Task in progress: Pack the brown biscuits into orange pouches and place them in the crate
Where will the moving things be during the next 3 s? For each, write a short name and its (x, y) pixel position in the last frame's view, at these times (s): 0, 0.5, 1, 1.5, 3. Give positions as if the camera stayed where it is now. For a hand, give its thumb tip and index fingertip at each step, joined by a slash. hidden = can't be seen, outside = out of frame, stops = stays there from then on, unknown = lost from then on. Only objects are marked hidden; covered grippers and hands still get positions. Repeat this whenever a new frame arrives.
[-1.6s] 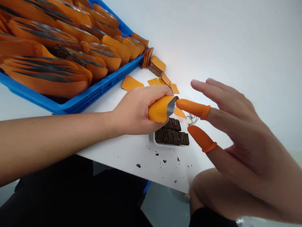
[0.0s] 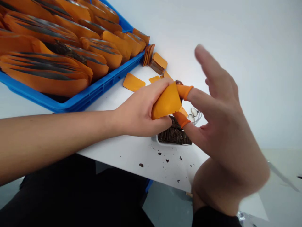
bunch of orange pouches: (167, 102) (165, 108) (163, 103) (162, 98) (164, 97)
left hand: (167, 116)/(174, 101) (163, 121)/(178, 99) (167, 117)/(178, 89) (159, 110)/(168, 95) (160, 110)/(163, 97)
right hand: (182, 113)/(174, 107) (188, 115)/(180, 122) (186, 121)/(173, 124) (175, 122)/(160, 118) (198, 128)/(186, 112)

